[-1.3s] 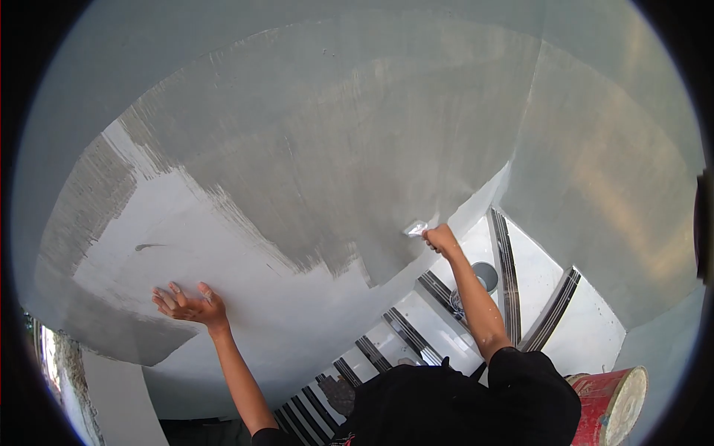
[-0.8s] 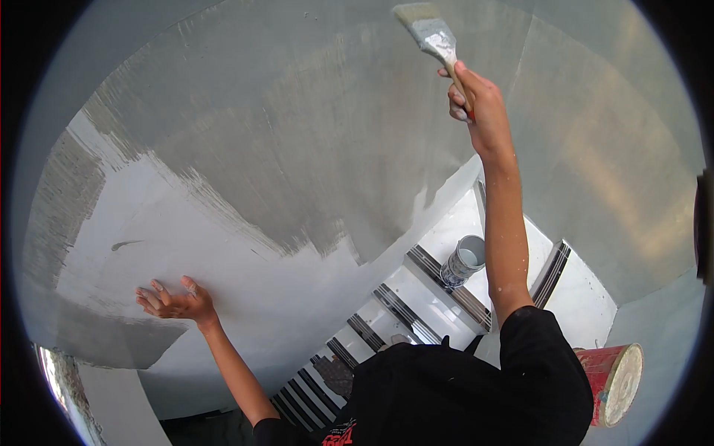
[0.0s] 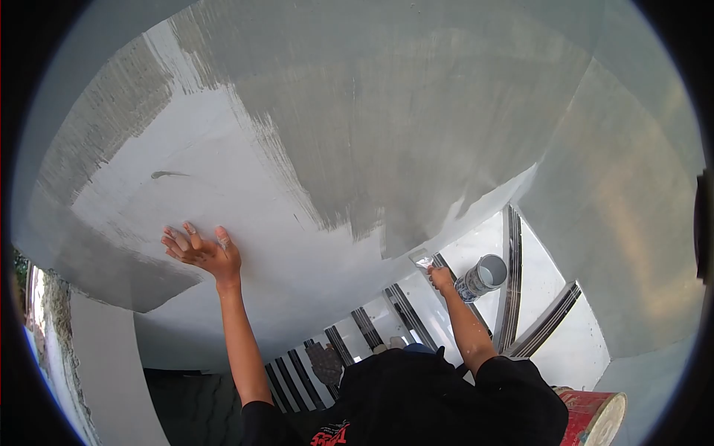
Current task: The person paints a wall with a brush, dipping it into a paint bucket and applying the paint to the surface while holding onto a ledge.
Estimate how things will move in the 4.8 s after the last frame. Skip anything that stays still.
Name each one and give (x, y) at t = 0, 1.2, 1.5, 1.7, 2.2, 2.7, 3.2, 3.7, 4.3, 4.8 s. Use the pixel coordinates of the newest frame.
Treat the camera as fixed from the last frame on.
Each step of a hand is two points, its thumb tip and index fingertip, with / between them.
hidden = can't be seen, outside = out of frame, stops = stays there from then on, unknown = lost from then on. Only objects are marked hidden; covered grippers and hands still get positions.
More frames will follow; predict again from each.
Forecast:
wide paint brush: (424, 261) (390, 240) (400, 198) (388, 233) (388, 261) (405, 174) (386, 252) (429, 134) (406, 249) (427, 30)
left hand: (218, 226)/(186, 220) (233, 229)/(187, 222) stops
right hand: (428, 266)/(426, 274) (394, 250)/(391, 254) (403, 215)/(396, 222) (390, 241)/(386, 247) (391, 266)/(390, 274) (414, 193)/(402, 202) (390, 260)/(387, 268) (434, 159)/(422, 173) (410, 254)/(407, 264) (436, 52)/(422, 76)

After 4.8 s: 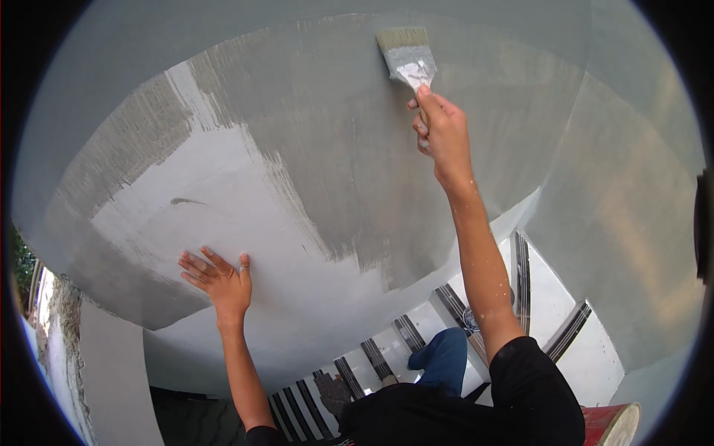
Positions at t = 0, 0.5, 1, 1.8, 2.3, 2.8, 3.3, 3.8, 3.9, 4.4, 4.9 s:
wide paint brush: (414, 70) (376, 39) (369, 25) (431, 86) (459, 74) (413, 275) (368, 251) (412, 313) (443, 311) (509, 300) (493, 295)
right hand: (423, 90)/(413, 113) (394, 65)/(381, 95) (386, 55)/(371, 88) (439, 104)/(431, 128) (467, 102)/(454, 127) (417, 278)/(418, 292) (376, 264)/(375, 279) (417, 320)/(414, 329) (446, 319)/(443, 324) (515, 302)/(517, 306) (499, 294)/(500, 295)

